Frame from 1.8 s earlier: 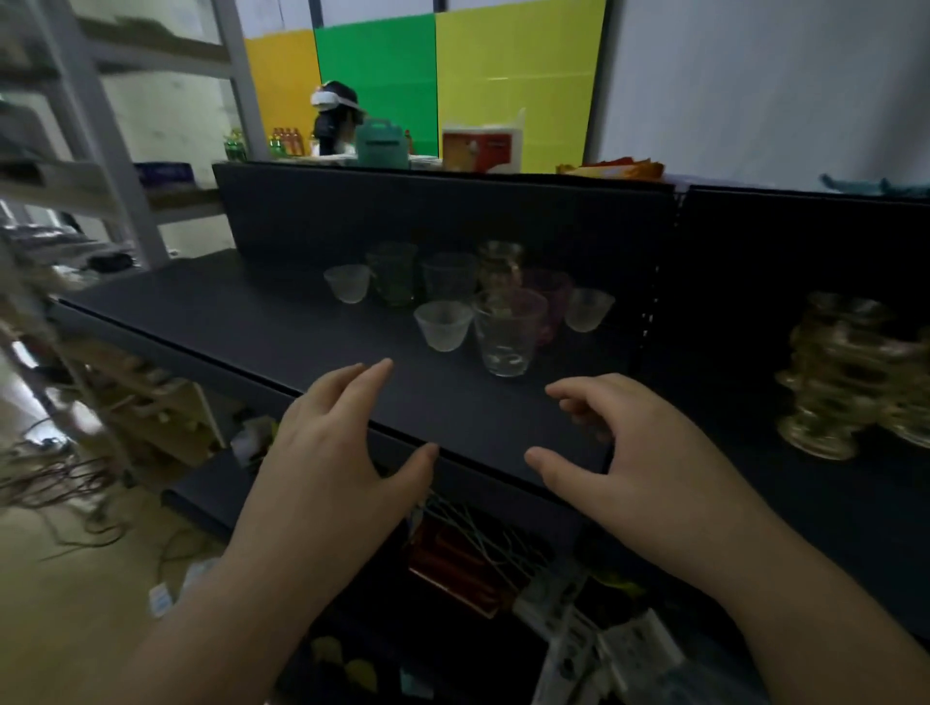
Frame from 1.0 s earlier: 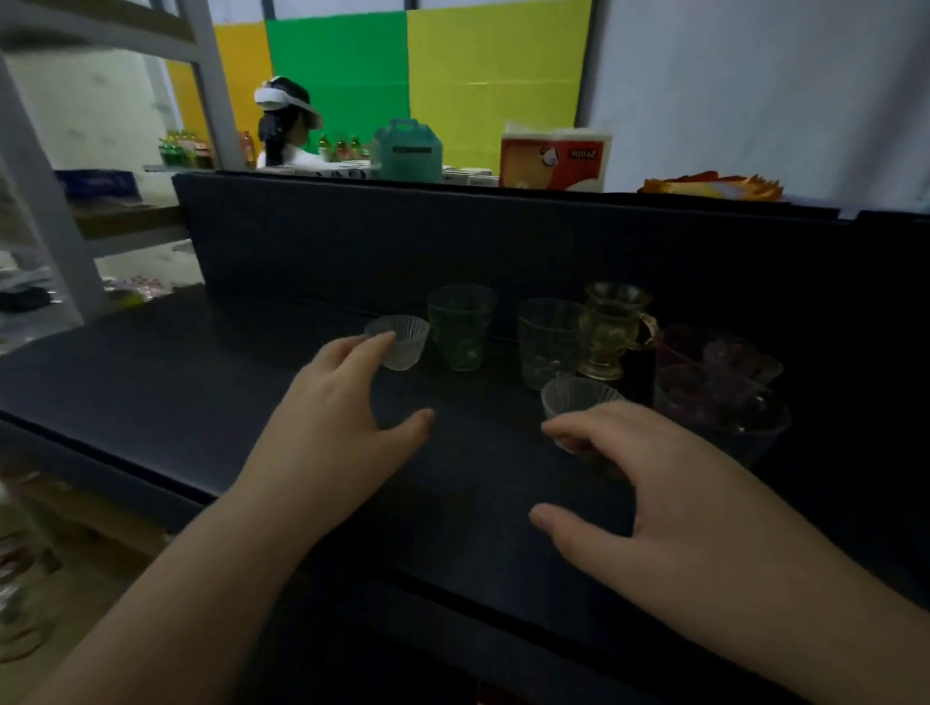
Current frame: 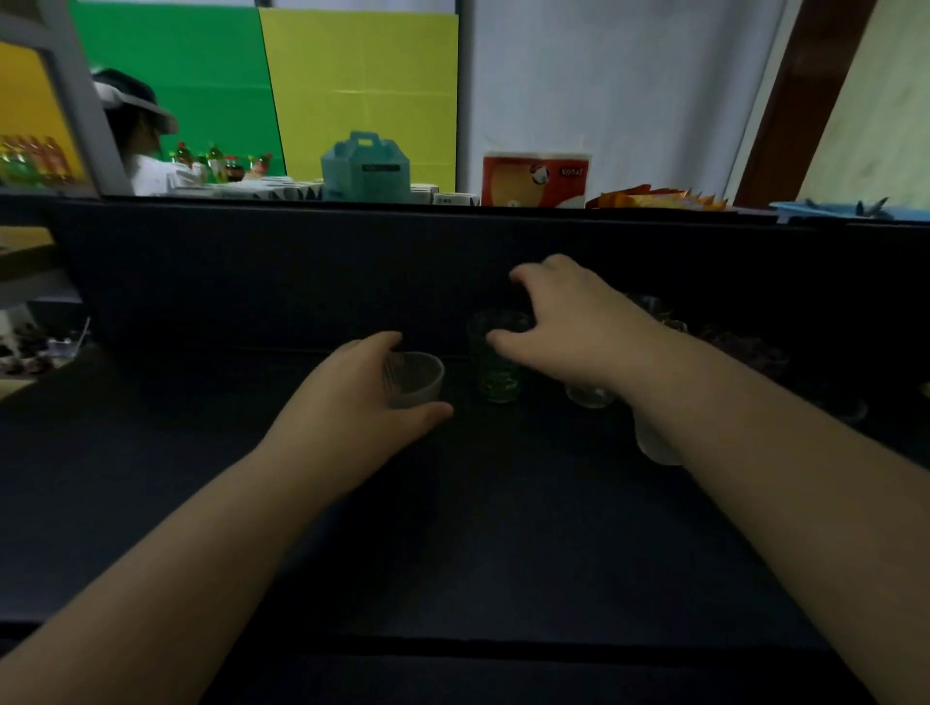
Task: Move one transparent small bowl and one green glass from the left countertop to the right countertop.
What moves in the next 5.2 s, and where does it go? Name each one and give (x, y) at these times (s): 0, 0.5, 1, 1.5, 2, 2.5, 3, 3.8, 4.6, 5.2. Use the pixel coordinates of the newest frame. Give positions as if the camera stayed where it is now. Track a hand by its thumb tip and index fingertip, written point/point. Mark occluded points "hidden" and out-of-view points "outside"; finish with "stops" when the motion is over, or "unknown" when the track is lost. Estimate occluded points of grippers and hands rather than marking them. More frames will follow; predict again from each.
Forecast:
small ribbed transparent bowl: (413, 378) (389, 393) (511, 403) outside outside outside outside outside outside outside
green glass: (497, 360) (479, 364) (663, 382) outside outside outside outside outside outside outside
left hand: (454, 408)/(403, 324) (424, 415)/(383, 333) (552, 436)/(514, 329) outside outside outside outside outside outside outside
right hand: (484, 341)/(507, 273) (439, 366)/(481, 337) (618, 368)/(654, 282) outside outside outside outside outside outside outside

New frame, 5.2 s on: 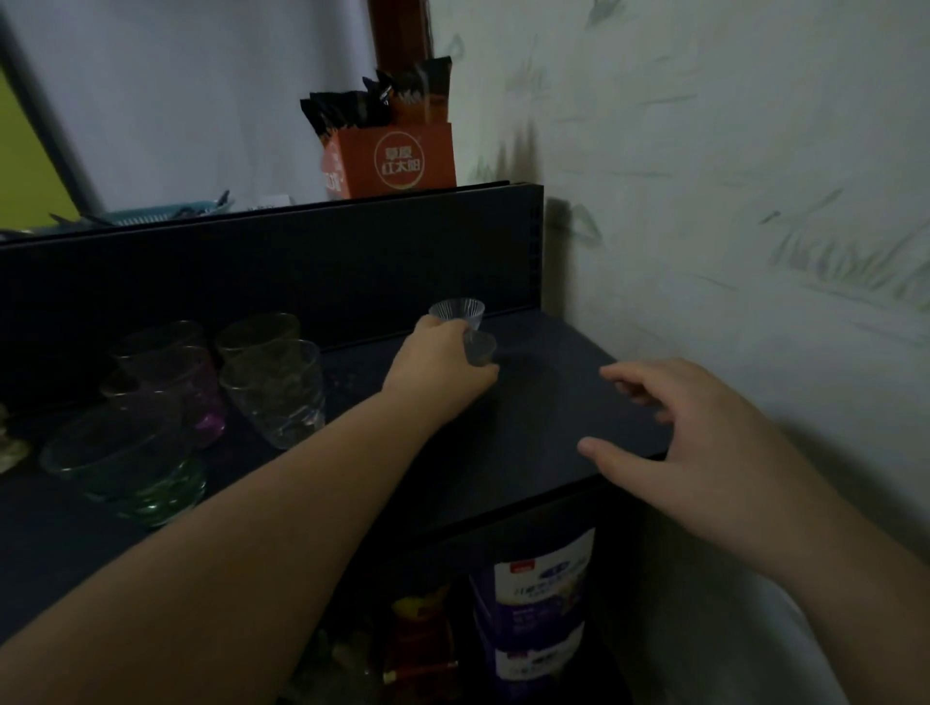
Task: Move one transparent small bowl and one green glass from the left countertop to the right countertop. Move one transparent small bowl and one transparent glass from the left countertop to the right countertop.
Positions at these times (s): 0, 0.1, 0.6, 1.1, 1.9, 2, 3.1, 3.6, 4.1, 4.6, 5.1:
left hand: (499, 367)/(471, 336) (506, 367)/(472, 327) (421, 434)/(374, 330) outside outside outside outside outside outside outside outside
right hand: (586, 447)/(593, 367) (593, 443)/(599, 363) (480, 444)/(484, 365) outside/(30, 484) outside outside outside outside outside outside outside

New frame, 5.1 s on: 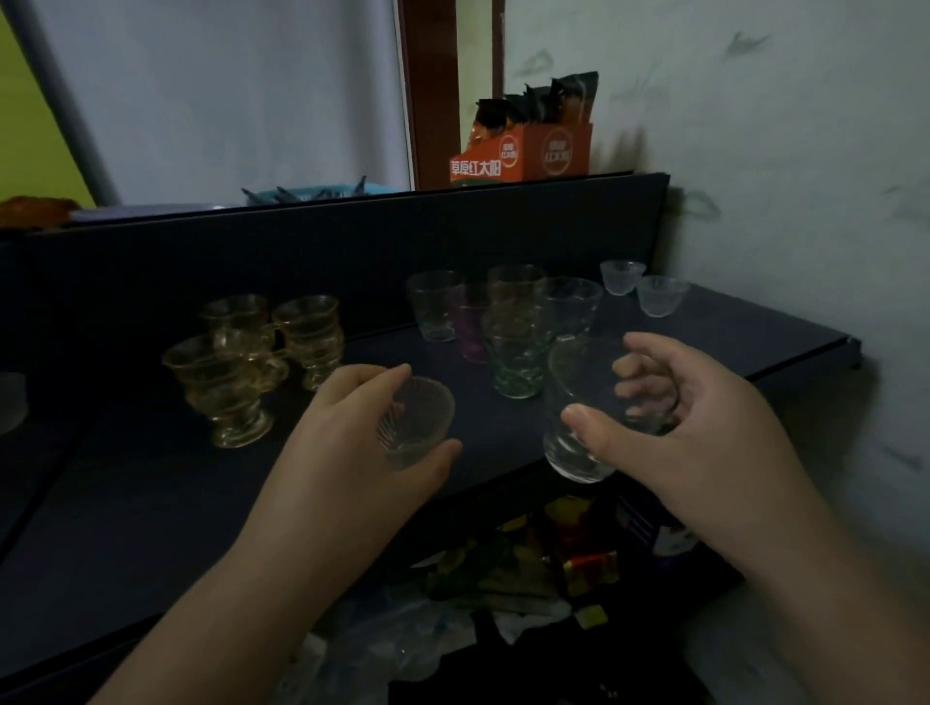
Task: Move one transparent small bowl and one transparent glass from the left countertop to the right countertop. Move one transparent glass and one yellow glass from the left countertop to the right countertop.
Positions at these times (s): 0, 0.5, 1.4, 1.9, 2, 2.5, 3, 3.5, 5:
small ribbed transparent bowl: (416, 417) (478, 367) (610, 279) (659, 311) (648, 309) (632, 294) (626, 297) (626, 297) hidden
transparent glass: (596, 408) (612, 343) (583, 332) stops
left hand: (463, 449)/(419, 346) (520, 398)/(488, 306) (699, 284)/(623, 232) (695, 320)/(673, 294) (682, 317)/(659, 294) (669, 301)/(645, 287) (703, 308)/(667, 247) (643, 362)/(595, 268) outside
right hand: (578, 420)/(620, 327) (589, 336)/(632, 284) (662, 344)/(649, 279) (810, 325)/(788, 285) (818, 325)/(797, 286) (832, 325)/(815, 279) (810, 318)/(794, 270) (699, 344)/(674, 279) outside

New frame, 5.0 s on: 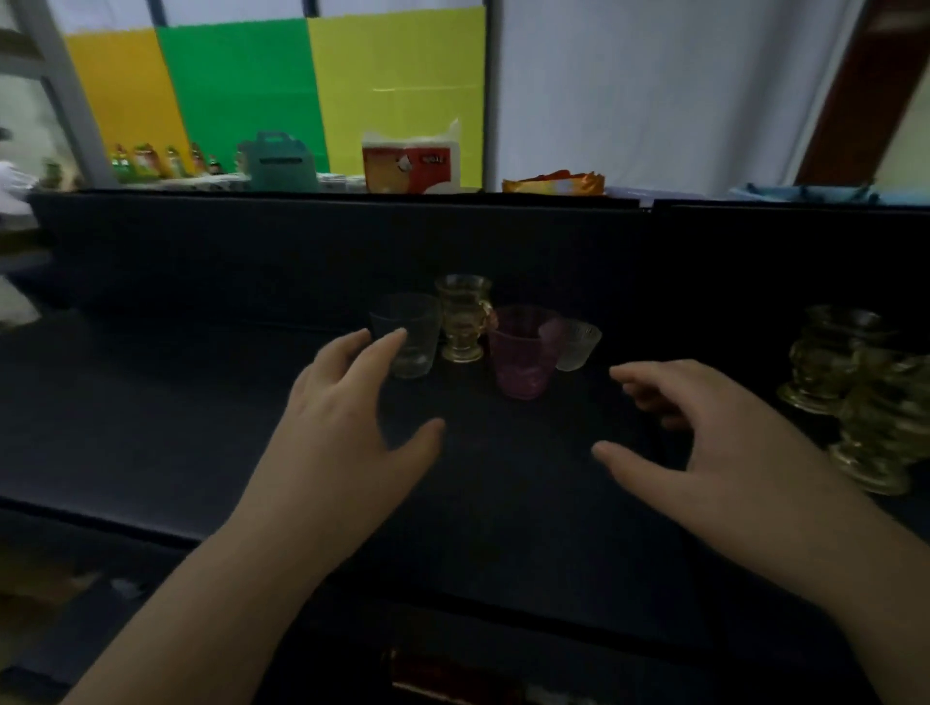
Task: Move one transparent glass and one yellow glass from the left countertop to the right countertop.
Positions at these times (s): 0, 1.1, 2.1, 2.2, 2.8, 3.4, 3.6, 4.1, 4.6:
transparent glass: (407, 333) (374, 301) (391, 298) (420, 318) (792, 465) outside outside outside outside
yellow footed glass with handle: (464, 317) (451, 313) (528, 228) (578, 269) outside outside outside outside outside
left hand: (447, 428)/(408, 317) (396, 314)/(345, 245) (414, 321)/(366, 238) (443, 343)/(400, 253) (908, 537)/(749, 345) outside outside outside outside
right hand: (594, 458)/(597, 362) (441, 307)/(479, 265) (499, 182)/(570, 164) (556, 226)/(607, 204) outside outside outside outside outside

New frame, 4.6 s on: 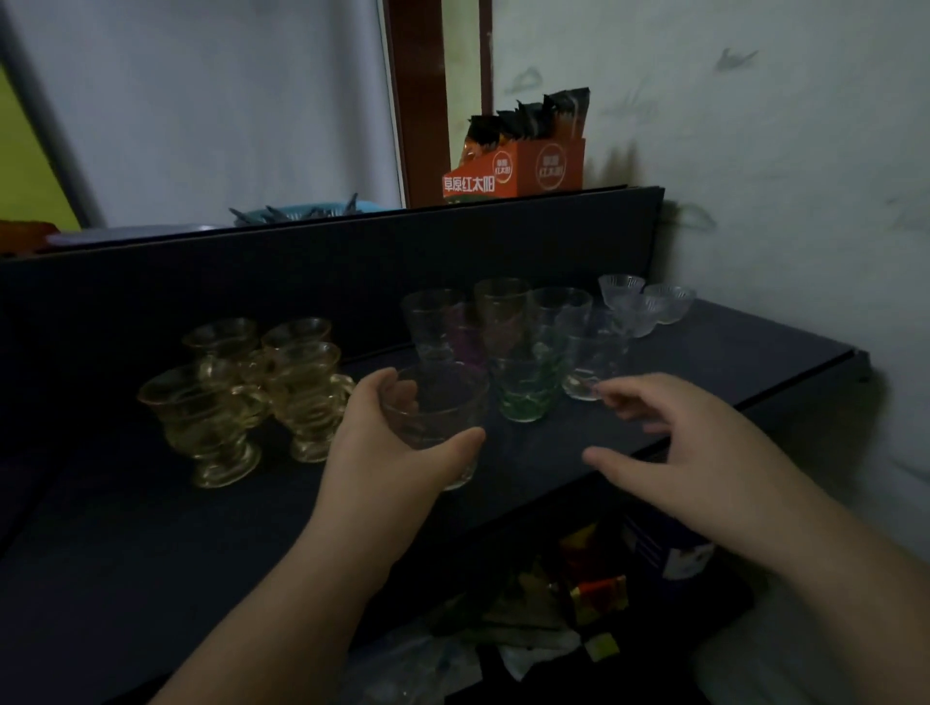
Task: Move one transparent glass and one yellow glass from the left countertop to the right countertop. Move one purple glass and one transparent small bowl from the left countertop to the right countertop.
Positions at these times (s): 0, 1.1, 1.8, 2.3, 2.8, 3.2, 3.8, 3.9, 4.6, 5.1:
transparent glass: (437, 417) (452, 374) stops
purple glass: outside outside outside outside outside outside outside outside outside (32, 574)
small ribbed transparent bowl: outside outside outside outside outside outside outside outside outside (270, 557)
left hand: (482, 428)/(400, 355) (516, 405)/(401, 360) outside outside outside outside outside outside outside (15, 689)/(19, 475)
right hand: (587, 455)/(587, 376) (639, 407)/(602, 344) (228, 648)/(204, 517) outside outside outside outside/(12, 404) outside/(31, 414) outside (153, 642)/(284, 497)

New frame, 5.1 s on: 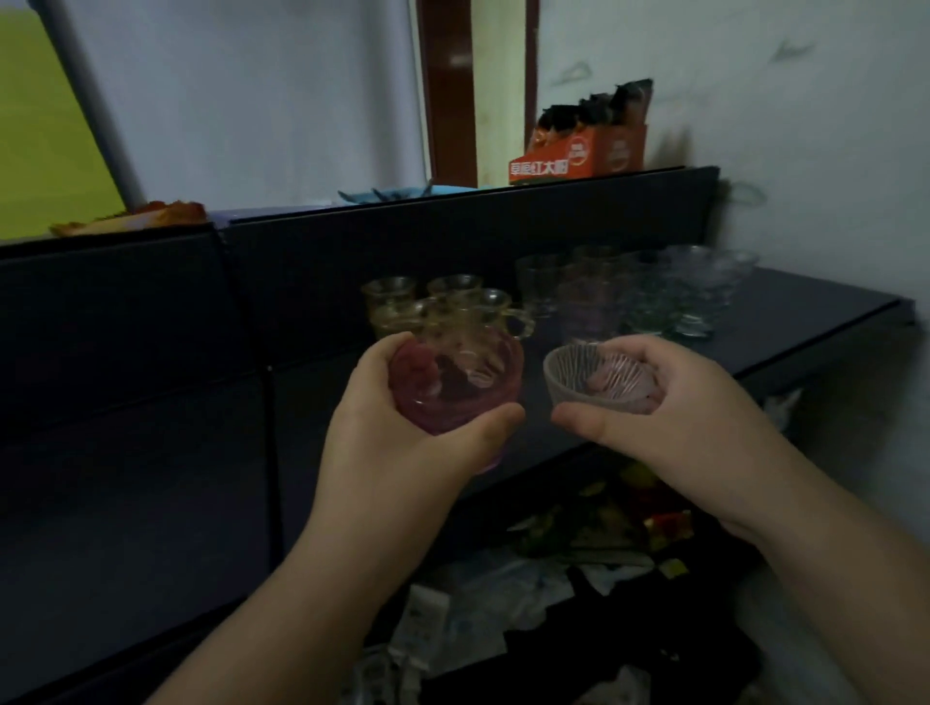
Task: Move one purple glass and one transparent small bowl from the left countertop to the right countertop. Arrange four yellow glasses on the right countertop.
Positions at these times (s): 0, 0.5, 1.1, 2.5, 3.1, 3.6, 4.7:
purple glass: (458, 390) (707, 360) (747, 261) (648, 261) stops
small ribbed transparent bowl: (599, 381) (865, 352) (848, 280) (804, 260) (783, 263) (799, 257) hidden
left hand: (528, 419)/(440, 331) (809, 376)/(680, 294) (840, 255)/(731, 209) (673, 255)/(643, 249) (732, 233)/(689, 200) (826, 244)/(773, 192) (527, 394)/(458, 325)
right hand: (558, 417)/(574, 358) (843, 377)/(818, 334) (825, 294)/(819, 269) (794, 280)/(791, 254) (776, 280)/(780, 271) (809, 276)/(801, 238) (604, 350)/(577, 298)

